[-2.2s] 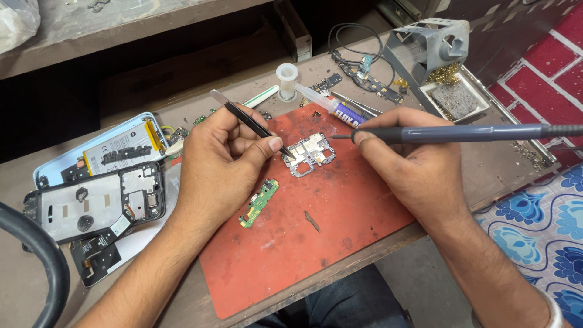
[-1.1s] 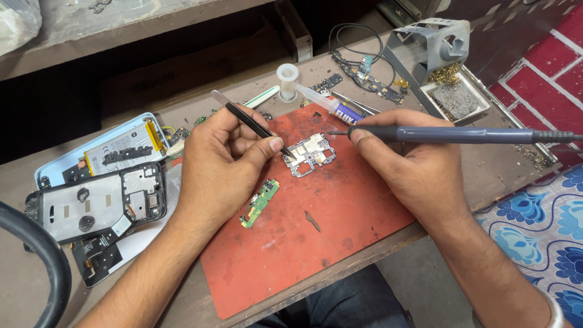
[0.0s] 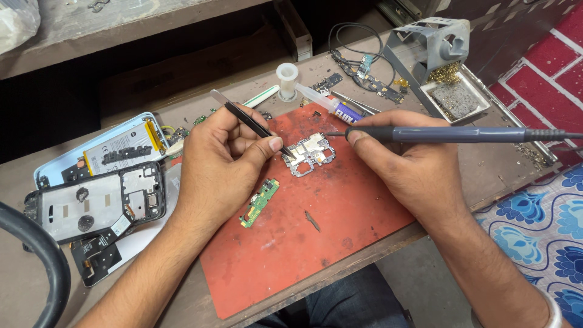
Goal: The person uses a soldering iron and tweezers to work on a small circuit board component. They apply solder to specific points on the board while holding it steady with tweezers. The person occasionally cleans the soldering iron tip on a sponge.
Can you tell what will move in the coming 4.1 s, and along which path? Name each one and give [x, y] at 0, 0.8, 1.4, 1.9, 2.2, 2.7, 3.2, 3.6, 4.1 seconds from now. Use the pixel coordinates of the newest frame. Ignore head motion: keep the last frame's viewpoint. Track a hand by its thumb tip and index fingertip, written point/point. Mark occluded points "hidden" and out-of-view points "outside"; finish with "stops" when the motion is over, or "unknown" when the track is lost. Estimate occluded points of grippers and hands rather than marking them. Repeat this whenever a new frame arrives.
blue-grey soldering iron: [450, 134] [451, 134] [451, 134] [452, 133] [451, 133] [453, 133] [462, 133] [465, 134] [475, 133]
black tweezers: [252, 124] [252, 124] [252, 124] [252, 124] [252, 124] [251, 124] [239, 94] [293, 165] [269, 130]
phone motherboard with silver shields: [308, 154] [308, 154] [308, 154] [308, 154] [308, 154] [308, 154] [308, 154] [312, 152] [305, 138]
left hand: [274, 141]/[265, 135] [274, 142]/[265, 135] [274, 141]/[265, 137] [275, 141]/[263, 136] [274, 140]/[264, 136] [274, 140]/[263, 136] [260, 122]/[264, 105] [301, 182]/[303, 142] [279, 138]/[274, 147]
right hand: [356, 137]/[357, 130] [355, 138]/[359, 131] [356, 137]/[358, 130] [355, 137]/[359, 130] [355, 136]/[358, 130] [357, 134]/[359, 129] [367, 125]/[364, 124] [371, 123]/[368, 122] [384, 112]/[381, 110]

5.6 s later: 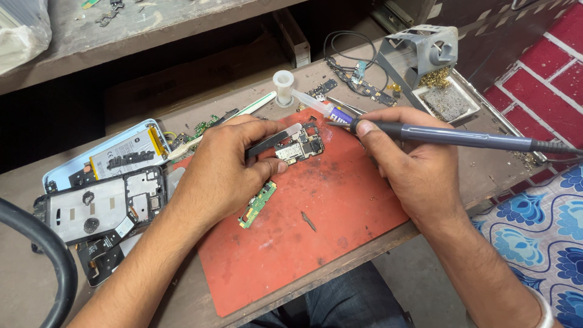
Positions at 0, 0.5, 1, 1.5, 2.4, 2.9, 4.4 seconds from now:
blue-grey soldering iron: [454, 137] [451, 138] [449, 139] [450, 139] [449, 139] [452, 139] [429, 146]
black tweezers: [264, 146] [264, 146] [264, 147] [265, 147] [273, 147] [283, 151] [254, 112]
left hand: [284, 169]/[287, 127] [283, 169]/[287, 129] [283, 169]/[287, 131] [283, 169]/[287, 131] [293, 168]/[283, 132] [310, 178]/[300, 109] [273, 123]/[268, 110]
right hand: [364, 128]/[359, 124] [361, 130]/[358, 126] [359, 131]/[356, 127] [359, 131]/[355, 128] [358, 131]/[356, 128] [360, 131]/[358, 127] [341, 150]/[339, 139]

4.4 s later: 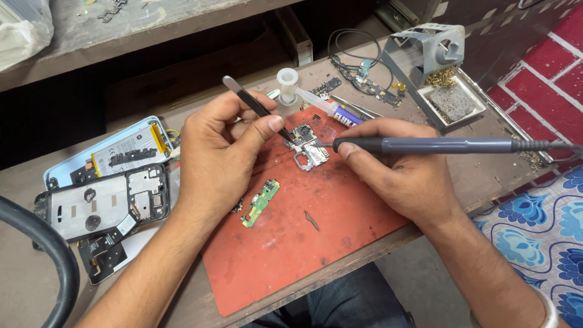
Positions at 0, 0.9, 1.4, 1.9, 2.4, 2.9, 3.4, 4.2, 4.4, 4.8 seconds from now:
blue-grey soldering iron: [435, 145] [425, 154] [424, 152] [425, 151] [425, 150] [425, 147] [423, 144] [424, 147] stops
black tweezers: [259, 109] [264, 118] [263, 118] [262, 120] [262, 120] stops
left hand: [277, 121]/[272, 107] [279, 127]/[268, 126] stops
right hand: [345, 149]/[343, 138] [338, 160]/[337, 145] [338, 160]/[337, 145] [338, 159]/[336, 146] [339, 158]/[337, 146] stops

